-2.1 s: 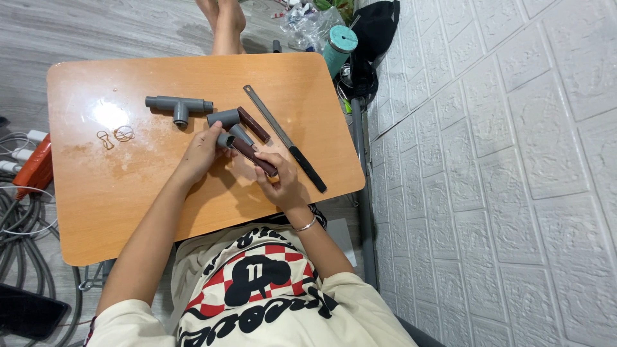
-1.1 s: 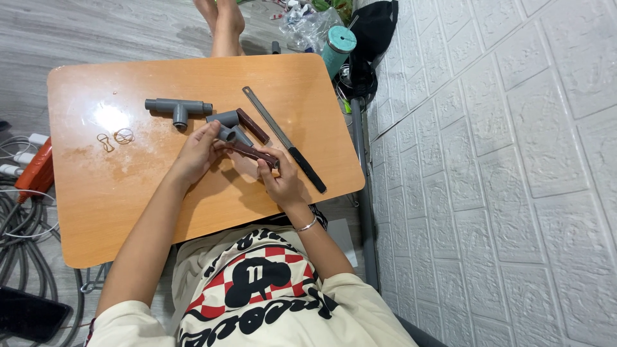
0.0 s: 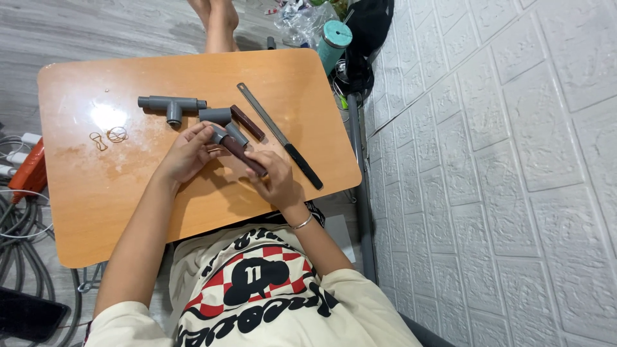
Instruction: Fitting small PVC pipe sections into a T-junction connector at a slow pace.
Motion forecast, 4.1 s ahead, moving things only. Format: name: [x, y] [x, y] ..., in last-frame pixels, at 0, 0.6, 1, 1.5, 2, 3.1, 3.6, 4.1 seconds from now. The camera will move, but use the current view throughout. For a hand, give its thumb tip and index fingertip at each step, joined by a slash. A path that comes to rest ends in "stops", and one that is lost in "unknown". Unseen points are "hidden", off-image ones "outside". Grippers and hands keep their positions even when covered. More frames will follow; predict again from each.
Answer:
brown sandpaper-wrapped stick: [244, 156] [236, 153] [235, 152] [232, 148] [250, 144] [253, 141] stops
left hand: [208, 128]/[218, 129] [214, 132]/[222, 132] [207, 121]/[223, 139] [205, 118]/[223, 144] [217, 133]/[217, 125] [211, 139]/[219, 124] [204, 131]/[209, 122] [206, 131]/[207, 121]
right hand: [245, 169]/[246, 153] [238, 164]/[237, 150] [238, 166]/[235, 150] [239, 161]/[236, 147] [265, 142]/[257, 143] [256, 150]/[257, 133] stops

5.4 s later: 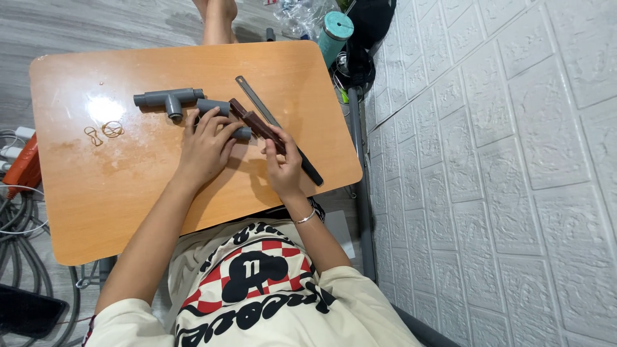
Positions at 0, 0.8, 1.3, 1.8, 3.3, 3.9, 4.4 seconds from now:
brown sandpaper-wrapped stick: [264, 133] [265, 136] [260, 150] [260, 154] [254, 155] [255, 148] [256, 147]
longer gray PVC pipe section: [235, 132] [230, 124] [226, 134] [226, 138] [229, 144] [227, 140] [227, 139]
right hand: [270, 139]/[270, 125] [266, 141]/[267, 134] [266, 149]/[261, 147] [266, 151]/[259, 151] [244, 156]/[247, 145] [256, 149]/[256, 141] [257, 148]/[256, 140]

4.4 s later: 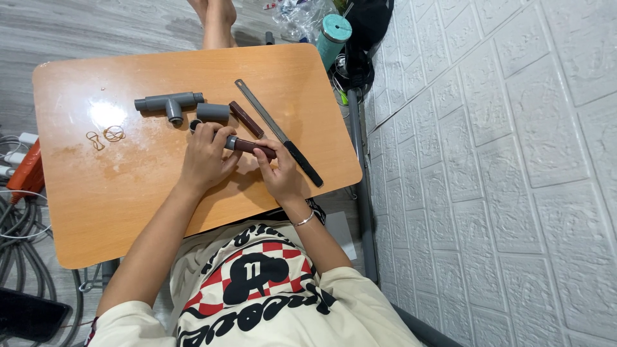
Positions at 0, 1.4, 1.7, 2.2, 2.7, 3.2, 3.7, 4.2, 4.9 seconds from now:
brown sandpaper-wrapped stick: [255, 148] [255, 148] [260, 148] [258, 151] [256, 152] [256, 151] [261, 136] [248, 145] [245, 143]
longer gray PVC pipe section: [226, 141] [224, 139] [228, 145] [228, 150] [225, 154] [224, 154] [219, 136] [199, 122] [202, 125]
left hand: [240, 148]/[233, 132] [239, 147]/[234, 133] [242, 155]/[237, 140] [245, 156]/[234, 147] [243, 160]/[229, 155] [244, 160]/[229, 158] [234, 140]/[232, 136] [183, 111]/[213, 110] [190, 118]/[213, 120]
right hand: [255, 150]/[255, 142] [267, 149]/[259, 143] [277, 144]/[266, 137] [278, 145]/[264, 139] [279, 146]/[262, 139] [279, 146]/[261, 139] [282, 142]/[272, 133] [261, 152]/[260, 140] [256, 153]/[254, 140]

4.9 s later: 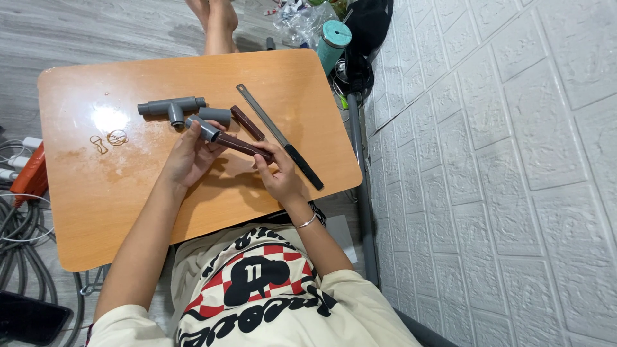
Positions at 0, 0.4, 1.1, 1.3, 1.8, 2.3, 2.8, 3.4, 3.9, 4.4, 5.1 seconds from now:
brown sandpaper-wrapped stick: [245, 147] [241, 150] [248, 145] [249, 143] [245, 142] [248, 141] [244, 144] [244, 144] [253, 148] [259, 149] [248, 147]
longer gray PVC pipe section: [202, 128] [207, 132] [209, 130] [209, 129] [205, 129] [205, 126] [209, 129] [209, 128] [225, 138] [225, 140] [220, 145]
left hand: [191, 121]/[213, 124] [203, 125]/[219, 122] [211, 130]/[222, 116] [212, 130]/[222, 117] [210, 130]/[217, 115] [210, 131]/[209, 112] [212, 135]/[207, 115] [213, 134]/[211, 118] [232, 145]/[230, 124] [233, 146]/[231, 130] [233, 156]/[233, 140]
right hand: [256, 156]/[254, 143] [254, 155]/[250, 144] [261, 150]/[258, 140] [260, 150]/[259, 140] [254, 151]/[252, 139] [253, 152]/[254, 136] [251, 155]/[248, 138] [253, 156]/[247, 138] [248, 154]/[246, 139] [266, 148]/[262, 141] [262, 151]/[258, 142]

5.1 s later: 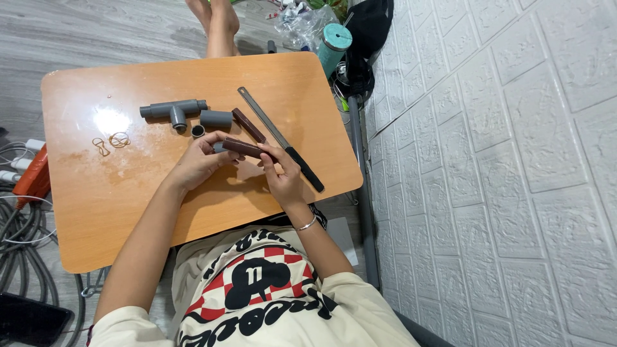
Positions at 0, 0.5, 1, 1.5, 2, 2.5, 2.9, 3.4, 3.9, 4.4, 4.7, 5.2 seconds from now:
longer gray PVC pipe section: [222, 147] [234, 156] [237, 163] [238, 162] [236, 150] [237, 154] [237, 155] [237, 155] [236, 148] [217, 131] [233, 148] [220, 133]
left hand: [234, 158]/[235, 143] [238, 165]/[240, 146] [240, 175]/[244, 155] [244, 168]/[245, 154] [241, 160]/[239, 141] [241, 166]/[240, 148] [243, 167]/[244, 148] [242, 168]/[244, 151] [239, 156]/[237, 135] [215, 132]/[219, 119] [230, 148]/[235, 129] [215, 137]/[217, 117]

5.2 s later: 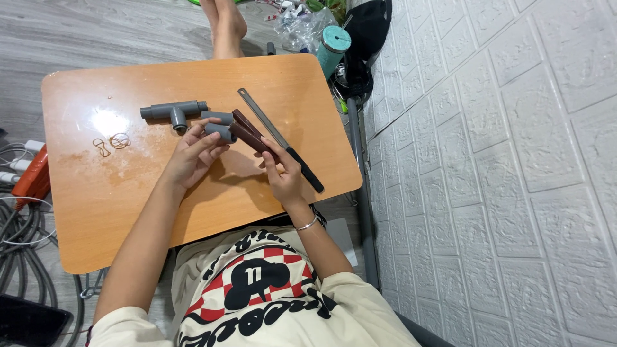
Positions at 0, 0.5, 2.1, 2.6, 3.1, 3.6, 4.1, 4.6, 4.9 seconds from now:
brown sandpaper-wrapped stick: [254, 142] [254, 141] hidden hidden outside [252, 129] [240, 145] stops
longer gray PVC pipe section: [220, 133] [229, 140] [300, 282] [283, 307] [284, 257] [239, 136] [218, 139] stops
left hand: [215, 137]/[217, 117] [223, 143]/[227, 124] [281, 305]/[286, 288] [277, 322]/[289, 300] [282, 267]/[292, 249] [240, 134]/[231, 120] [206, 130]/[210, 124] [200, 126]/[213, 130] [194, 126]/[212, 131]

